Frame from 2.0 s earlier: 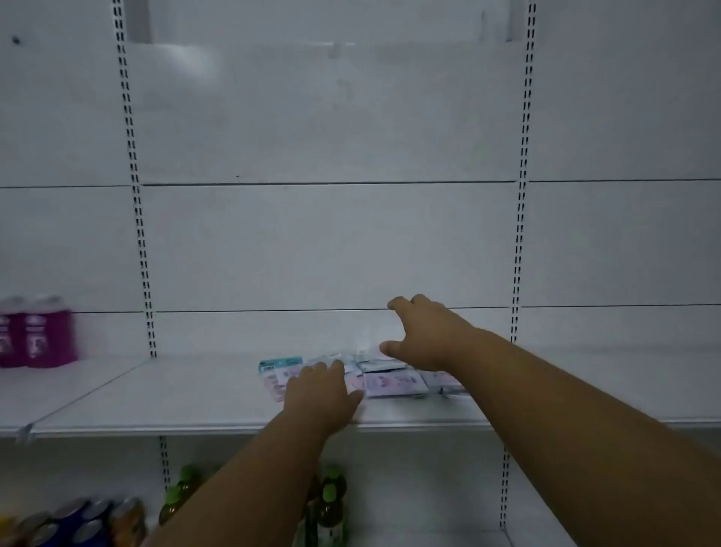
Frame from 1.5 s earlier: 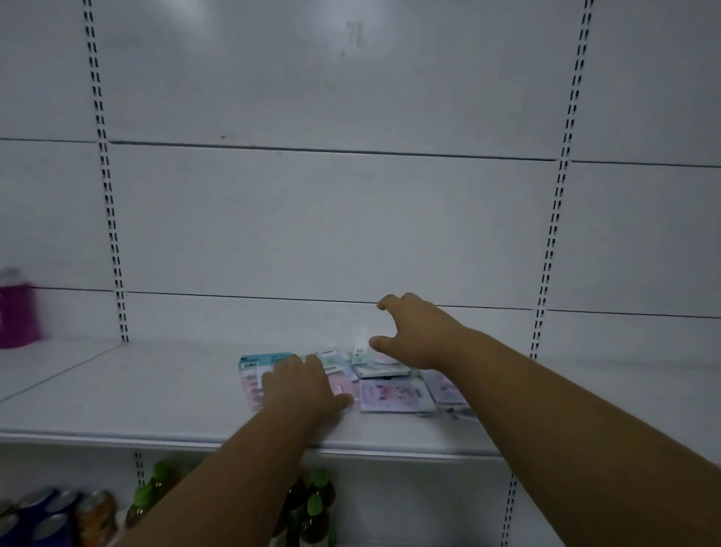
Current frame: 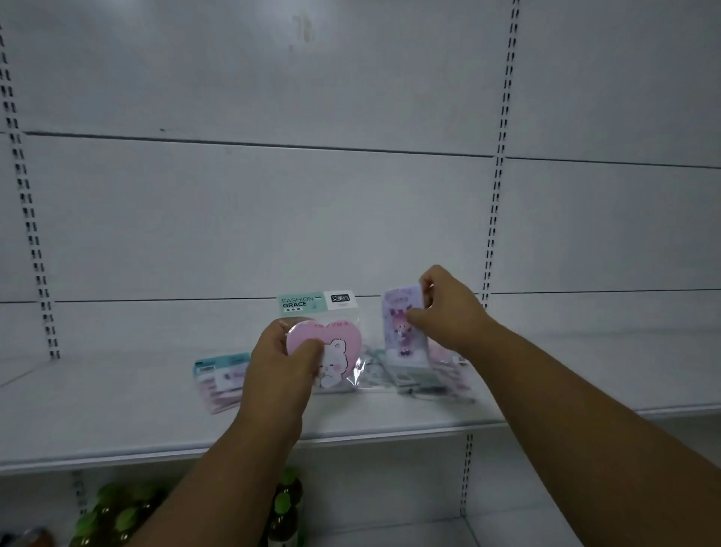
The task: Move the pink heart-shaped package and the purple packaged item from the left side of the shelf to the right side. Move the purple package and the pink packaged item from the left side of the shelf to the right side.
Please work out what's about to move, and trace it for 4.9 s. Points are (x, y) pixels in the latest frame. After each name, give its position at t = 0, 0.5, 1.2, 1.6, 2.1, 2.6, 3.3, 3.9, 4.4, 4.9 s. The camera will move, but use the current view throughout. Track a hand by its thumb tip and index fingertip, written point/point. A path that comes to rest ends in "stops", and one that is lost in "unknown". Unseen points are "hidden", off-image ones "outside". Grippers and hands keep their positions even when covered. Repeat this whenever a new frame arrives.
pink heart-shaped bear package: (327, 347) (576, 344) (585, 356) stops
purple cartoon girl package: (406, 325) (651, 323) (671, 304) (652, 299) (676, 330) (662, 359) hidden hidden hidden hidden
purple cartoon girl package: (410, 372) (410, 372) (410, 372) (410, 372) (410, 372) (410, 372) (410, 372) (418, 360) (402, 302) (401, 320)
left hand: (317, 343)/(315, 322) (568, 346)/(566, 328) (571, 353)/(564, 354) (581, 329)/(560, 339) (640, 320)/(636, 320) (623, 335)/(604, 323) (427, 361)/(407, 354) (433, 371)/(395, 363) (409, 309)/(395, 300) (401, 327)/(396, 321)
right hand: (410, 311)/(421, 295) (695, 318)/(695, 321) (690, 319)/(688, 312) (670, 315)/(663, 302) (720, 331)/outside (680, 343)/(682, 336) (475, 306)/(467, 276) (447, 302)/(446, 281) (437, 336)/(433, 329) (434, 353)/(434, 335)

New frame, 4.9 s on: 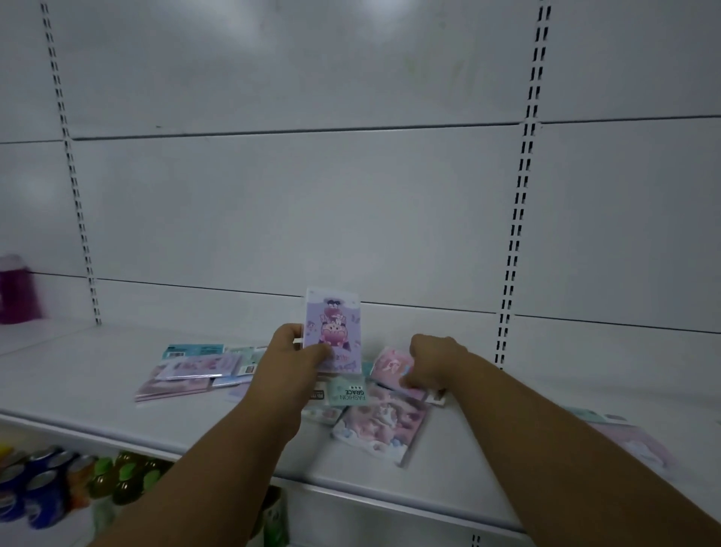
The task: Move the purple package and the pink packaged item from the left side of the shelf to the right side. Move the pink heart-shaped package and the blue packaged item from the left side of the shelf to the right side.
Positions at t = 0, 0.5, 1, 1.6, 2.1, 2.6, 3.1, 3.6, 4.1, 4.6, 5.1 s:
purple cartoon girl package: (333, 336) (354, 334) (483, 364) (579, 357) (645, 355) outside outside outside outside stops
pink cartoon girl package: (394, 370) (427, 328) (634, 394) (678, 376) outside outside outside outside outside hidden hidden
left hand: (325, 345)/(321, 336) (347, 343)/(346, 341) (468, 357)/(465, 349) (565, 369)/(575, 358) (633, 367)/(638, 362) (714, 385)/(718, 378) outside outside outside (475, 403)/(450, 390) (293, 379)/(283, 372)
right hand: (404, 382)/(417, 359) (446, 327)/(448, 319) (643, 387)/(677, 358) (702, 400)/outside outside outside outside outside outside (497, 344)/(496, 306) (303, 327)/(316, 299)

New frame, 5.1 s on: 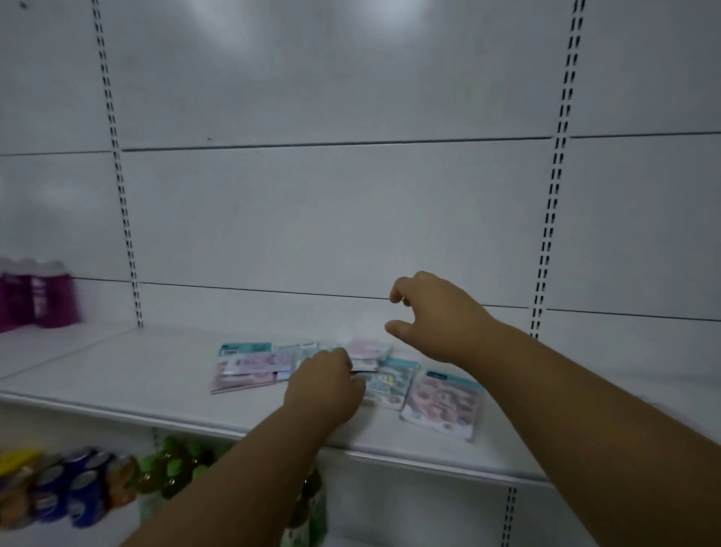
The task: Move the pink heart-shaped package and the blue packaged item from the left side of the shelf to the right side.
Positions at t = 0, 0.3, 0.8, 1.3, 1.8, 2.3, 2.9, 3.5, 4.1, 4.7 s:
pink heart-shaped bear package: (366, 351) (367, 342) (367, 328) (288, 321) (323, 337) (573, 380) (661, 417) (634, 407) stops
blue princess package with teal header: hidden hidden hidden (333, 351) (388, 311) (685, 341) outside outside outside outside
left hand: (363, 369)/(350, 363) (382, 332)/(348, 337) (376, 335)/(354, 310) (282, 341)/(273, 301) (315, 357)/(309, 312) (577, 407)/(562, 345) (676, 429)/(655, 389) outside outside (668, 371)/(637, 353)
right hand: (385, 320)/(389, 295) (392, 310)/(396, 292) (387, 317)/(393, 309) (316, 353)/(343, 361) (406, 324)/(407, 315) outside outside outside outside outside

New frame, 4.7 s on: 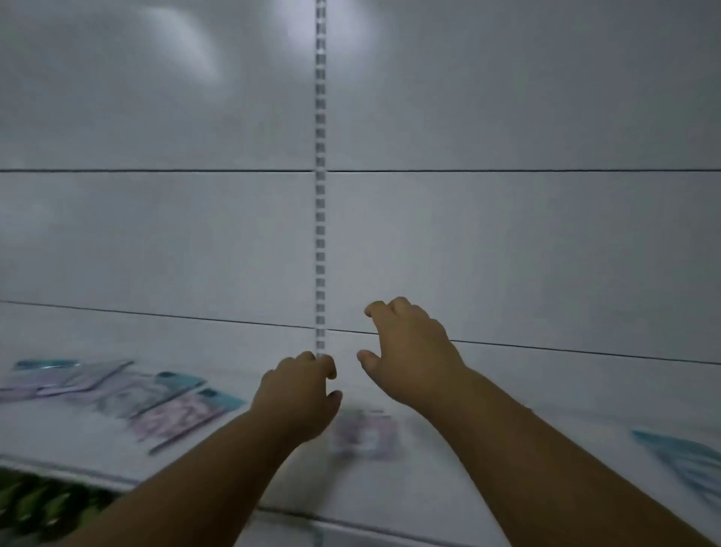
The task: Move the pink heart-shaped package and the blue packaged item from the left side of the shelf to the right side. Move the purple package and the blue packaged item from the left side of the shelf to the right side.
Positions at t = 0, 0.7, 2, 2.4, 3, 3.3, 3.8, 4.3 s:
purple cartoon girl package: (5, 379) (5, 379) outside (56, 329) (400, 404) (502, 404) (534, 454) (534, 476)
blue cartoon girl package: hidden (49, 373) (33, 352) (59, 315) (439, 379) (531, 365) (559, 384) (544, 429)
left hand: (346, 387)/(338, 370) (37, 386)/(39, 375) outside (67, 342)/(63, 336) (396, 416)/(393, 410) (495, 410)/(486, 413) (518, 431)/(487, 431) (490, 404)/(485, 412)
right hand: (357, 344)/(365, 307) (56, 343)/(91, 318) (73, 358)/(86, 356) (106, 335)/(109, 326) (482, 407)/(484, 395) (575, 394)/(571, 382) (581, 401)/(573, 397) (546, 435)/(575, 435)

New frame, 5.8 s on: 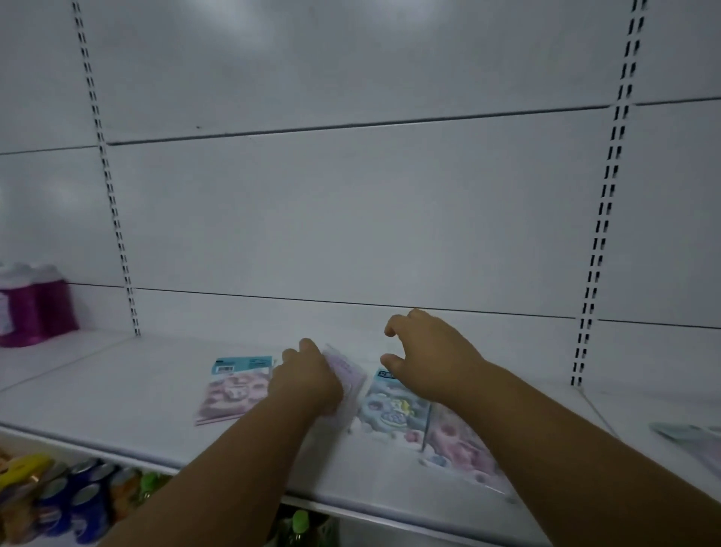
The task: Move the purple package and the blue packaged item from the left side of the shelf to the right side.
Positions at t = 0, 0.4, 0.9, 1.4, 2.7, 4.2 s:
purple rabbit package: (344, 381) (302, 327) (263, 334) (470, 360) outside outside
blue princess package with teal header: (393, 409) (393, 409) (342, 390) (607, 371) outside hidden
left hand: (344, 394)/(313, 359) (299, 339)/(292, 328) (257, 347)/(250, 338) (459, 382)/(467, 372) outside (632, 531)/(581, 499)
right hand: (382, 353)/(389, 332) (354, 401)/(386, 390) (322, 403)/(386, 349) (628, 395)/(634, 380) outside outside/(719, 347)

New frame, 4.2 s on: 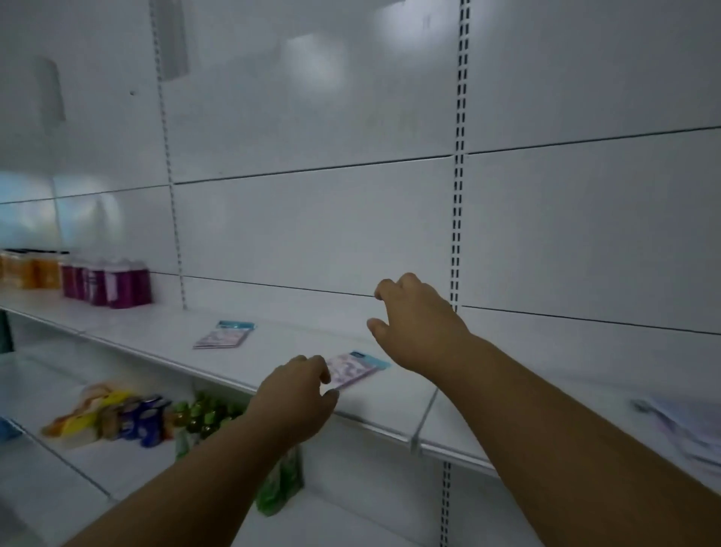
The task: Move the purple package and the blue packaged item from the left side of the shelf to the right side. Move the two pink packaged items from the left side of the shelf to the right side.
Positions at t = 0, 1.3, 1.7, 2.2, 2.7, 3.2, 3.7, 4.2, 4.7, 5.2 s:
pink unicorn package with teal header: (224, 335) (248, 319) (264, 294) (290, 304) (418, 313) outside outside outside outside hidden
pink unicorn package with teal header: (351, 369) hidden (330, 366) (350, 341) (512, 311) outside outside outside outside outside
left hand: (343, 386)/(332, 375) (241, 323)/(234, 298) (262, 299)/(260, 284) (286, 307)/(287, 292) (414, 314)/(421, 297) outside outside outside outside (627, 378)/(602, 362)
right hand: (368, 314)/(376, 290) (249, 294)/(267, 284) (312, 357)/(338, 368) (346, 339)/(359, 327) (516, 307)/(533, 283) outside outside outside outside (672, 335)/(671, 306)

